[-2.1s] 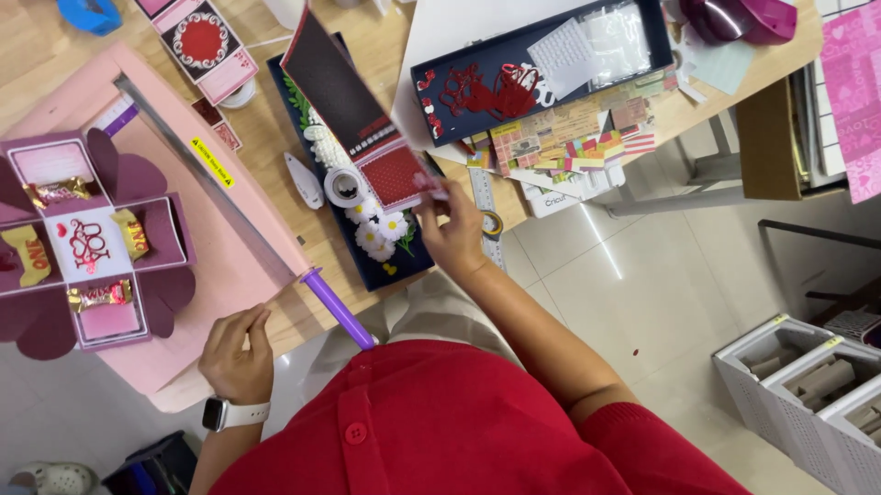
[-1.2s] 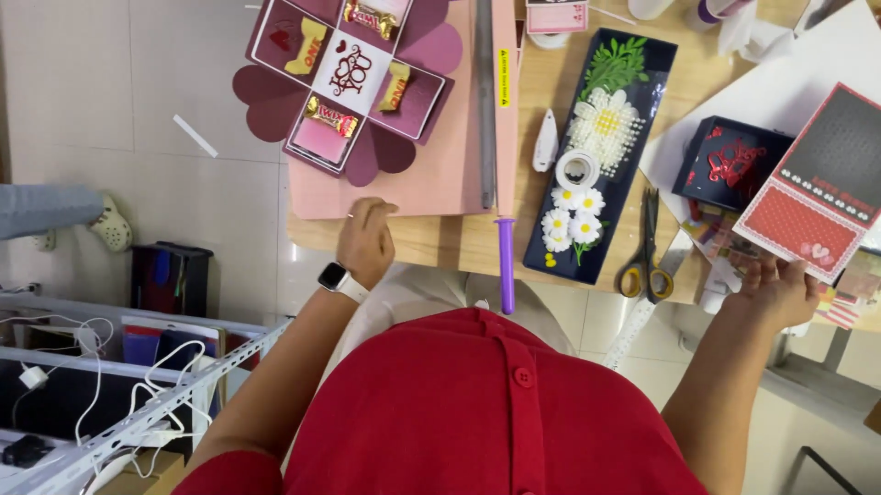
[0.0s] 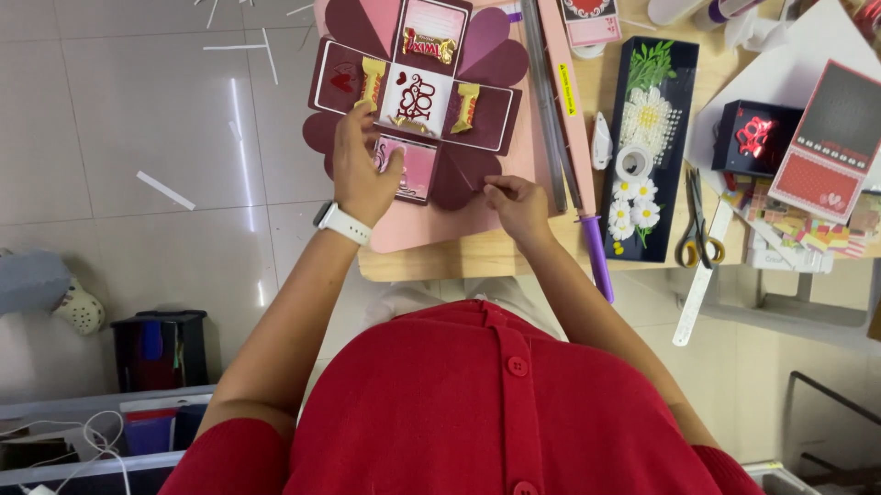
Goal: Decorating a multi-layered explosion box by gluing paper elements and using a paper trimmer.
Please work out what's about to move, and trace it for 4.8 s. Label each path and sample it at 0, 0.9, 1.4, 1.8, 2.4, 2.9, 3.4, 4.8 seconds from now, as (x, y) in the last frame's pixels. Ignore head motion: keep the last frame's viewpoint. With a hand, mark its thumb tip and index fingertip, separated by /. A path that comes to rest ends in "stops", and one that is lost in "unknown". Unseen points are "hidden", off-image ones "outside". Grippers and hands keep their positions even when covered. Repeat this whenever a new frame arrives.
maroon explosion box: (417, 100) (438, 122) (436, 136) (436, 135) (437, 131) (435, 130) (416, 137) (414, 149)
left hand: (400, 155)/(369, 104) (451, 181)/(425, 160) (439, 53)/(418, 28) (433, 134)/(437, 133) (349, 131)/(336, 109) (360, 154)/(330, 114) (362, 138)/(361, 112) (366, 237)/(346, 220)
right hand: (489, 188)/(488, 178) (539, 176)/(541, 161) (540, 178)/(544, 154) (538, 185)/(546, 160) (537, 183)/(544, 157) (519, 198)/(531, 171) (488, 226)/(491, 206) (516, 147)/(526, 108)

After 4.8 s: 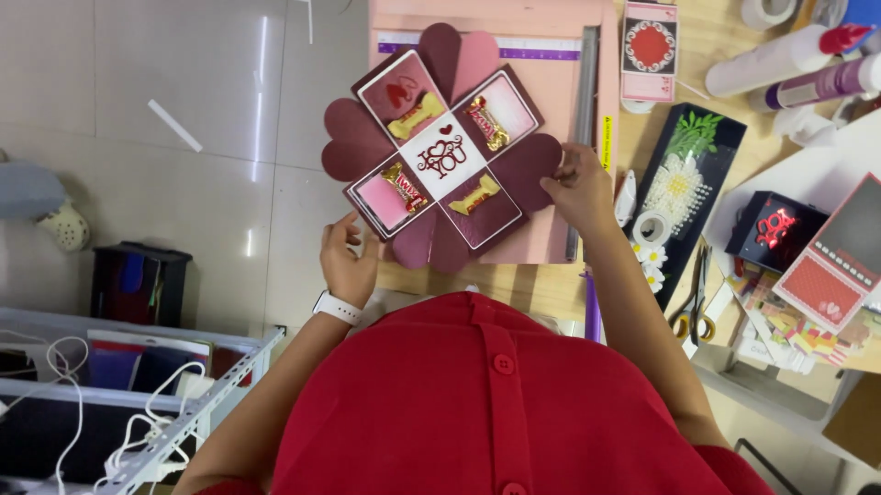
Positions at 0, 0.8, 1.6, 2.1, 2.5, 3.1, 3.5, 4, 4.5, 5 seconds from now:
maroon explosion box: (442, 155) (456, 150) (446, 153) (442, 156) (438, 157) (426, 90) (430, 81) (472, 57) stops
pink lined note card: (647, 80) (647, 80) (647, 80) (647, 80) (647, 80) (650, 52) (670, 89) (682, 132) (576, 175) (495, 230)
square card with red circle: (648, 47) (648, 47) (648, 47) (648, 47) (648, 47) (653, 46) (675, 74) (705, 125) (657, 172) (690, 190)
left hand: (374, 237)/(358, 216) (447, 249)/(449, 192) (371, 233)/(352, 208) (376, 212)/(368, 198) (357, 175)/(369, 165) (344, 97)/(350, 84) (349, 55)/(356, 48) outside (562, 184)/(565, 170) (482, 210)/(488, 197)
right hand: (545, 182)/(565, 146) (532, 218)/(565, 192) (547, 159)/(543, 145) (499, 177)/(501, 152) (588, 150)/(589, 124) (652, 66)/(695, 49) (709, 92)/(713, 89) (714, 153)/(725, 152) (670, 202)/(675, 203) (634, 219)/(644, 208)

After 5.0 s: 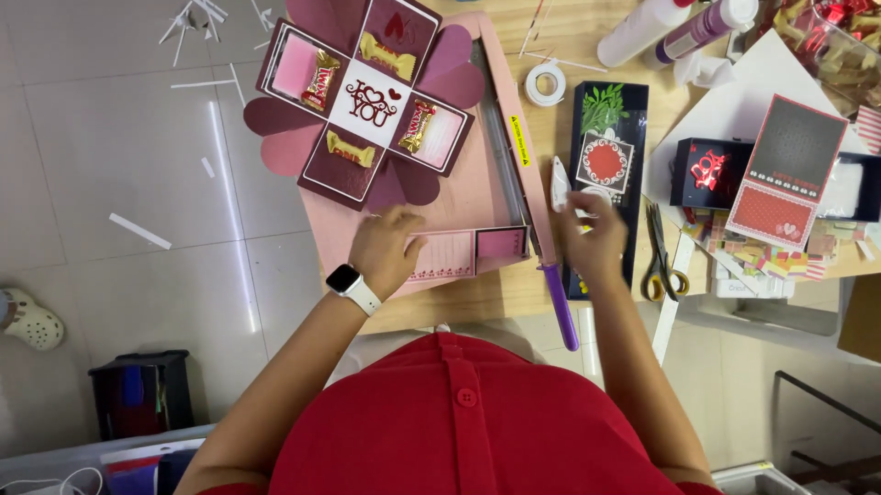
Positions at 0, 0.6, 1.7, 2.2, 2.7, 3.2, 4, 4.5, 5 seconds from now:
maroon explosion box: (369, 103) (372, 98) (370, 19) (409, 39) stops
pink lined note card: (438, 256) (425, 265) (474, 181) (476, 184) (458, 179) (465, 187) (471, 183) (483, 177) (485, 176)
left hand: (419, 240)/(421, 227) (383, 191)/(376, 181) (292, 89)/(289, 69) (400, 153)/(380, 138) (457, 223)/(462, 197) (463, 236)/(470, 182) (476, 209)/(470, 174) (483, 204)/(478, 167) (487, 200)/(479, 167)
right hand: (563, 208)/(570, 194) (492, 268)/(481, 233) (488, 256)/(504, 239) (546, 308)/(565, 275) (558, 310)/(561, 296) (604, 305)/(593, 275) (611, 301)/(597, 275) (580, 298)/(578, 286) (570, 297)/(566, 285)

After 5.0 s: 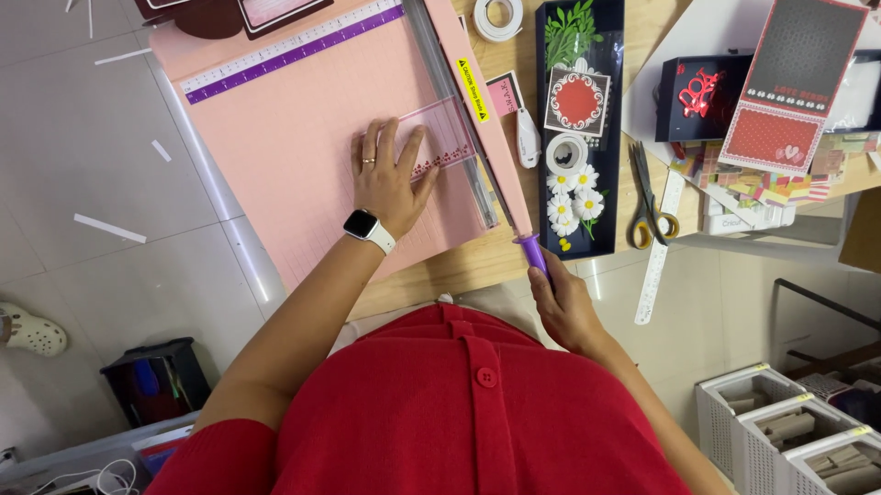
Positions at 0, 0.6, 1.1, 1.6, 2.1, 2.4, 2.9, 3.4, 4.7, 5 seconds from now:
pink lined note card: (427, 140) (427, 139) (427, 138) (419, 142) (418, 157) (432, 151) (442, 143) stops
left hand: (435, 167)/(420, 130) (437, 167)/(419, 129) (435, 168)/(425, 128) (437, 168)/(433, 129) (425, 182)/(406, 147) (442, 170)/(425, 125) (454, 176)/(434, 112) (451, 171)/(432, 113) stops

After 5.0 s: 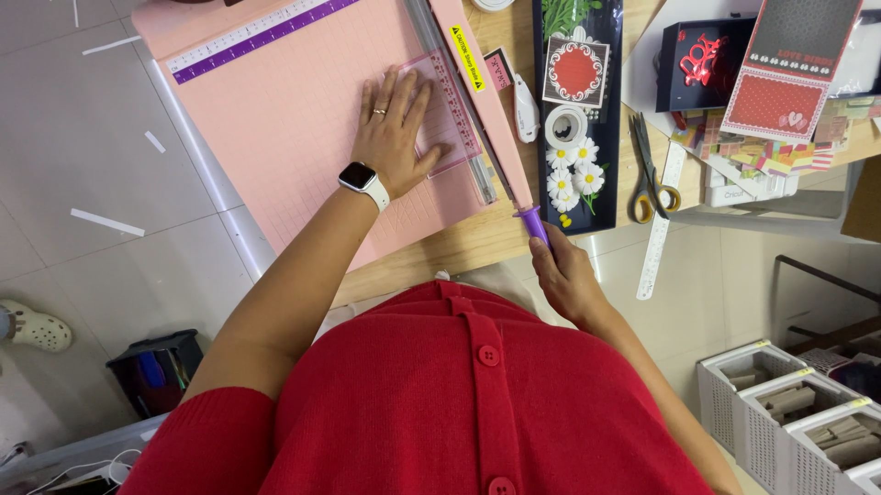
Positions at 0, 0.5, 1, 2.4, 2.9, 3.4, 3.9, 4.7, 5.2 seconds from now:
pink lined note card: (438, 113) (434, 114) (429, 118) (413, 124) (411, 124) (411, 124) (419, 120) (441, 129) (443, 127)
left hand: (444, 146)/(432, 88) (448, 145)/(450, 92) (435, 171)/(440, 139) (441, 145)/(432, 109) (441, 143)/(431, 109) (439, 143)/(444, 114) (439, 152)/(436, 114) (445, 172)/(427, 103) (444, 169)/(427, 103)
right hand: (536, 239)/(526, 242) (517, 237)/(514, 226) (546, 244)/(540, 226) (533, 236)/(528, 226) (531, 236)/(524, 225) (529, 236)/(523, 225) (540, 239)/(526, 226) (539, 239)/(528, 230) (536, 235)/(523, 242)

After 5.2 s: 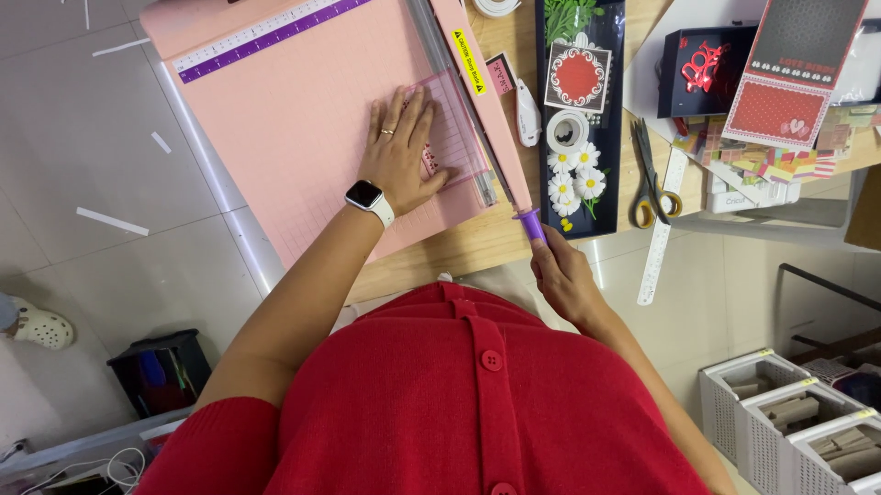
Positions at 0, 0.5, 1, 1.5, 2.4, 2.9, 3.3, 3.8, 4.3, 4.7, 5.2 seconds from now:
pink lined note card: (446, 131) (446, 129) (446, 129) (446, 129) (426, 140) (386, 49) (389, 48) (398, 63) (388, 36) stops
pink paper trimmer with purple handle: (341, 107) (340, 110) (338, 110) (340, 108) (342, 117) (328, 138) (287, 143) (294, 143) (298, 144) (294, 144) (287, 144)
left hand: (447, 171)/(431, 106) (450, 171)/(431, 102) (448, 170)/(431, 103) (449, 170)/(435, 102) (436, 176)/(426, 125) (413, 98)/(379, 50) (399, 100)/(388, 73) (408, 144)/(390, 85) (417, 117)/(386, 51) stops
right hand: (537, 238)/(524, 246) (534, 237)/(521, 243) (534, 236)/(523, 247) (534, 236)/(522, 242) (543, 262)/(532, 245) (549, 284)/(548, 294) (620, 318)/(580, 231) (636, 348)/(593, 299) (632, 343)/(593, 295) (628, 344)/(589, 296) (620, 340)/(580, 295)

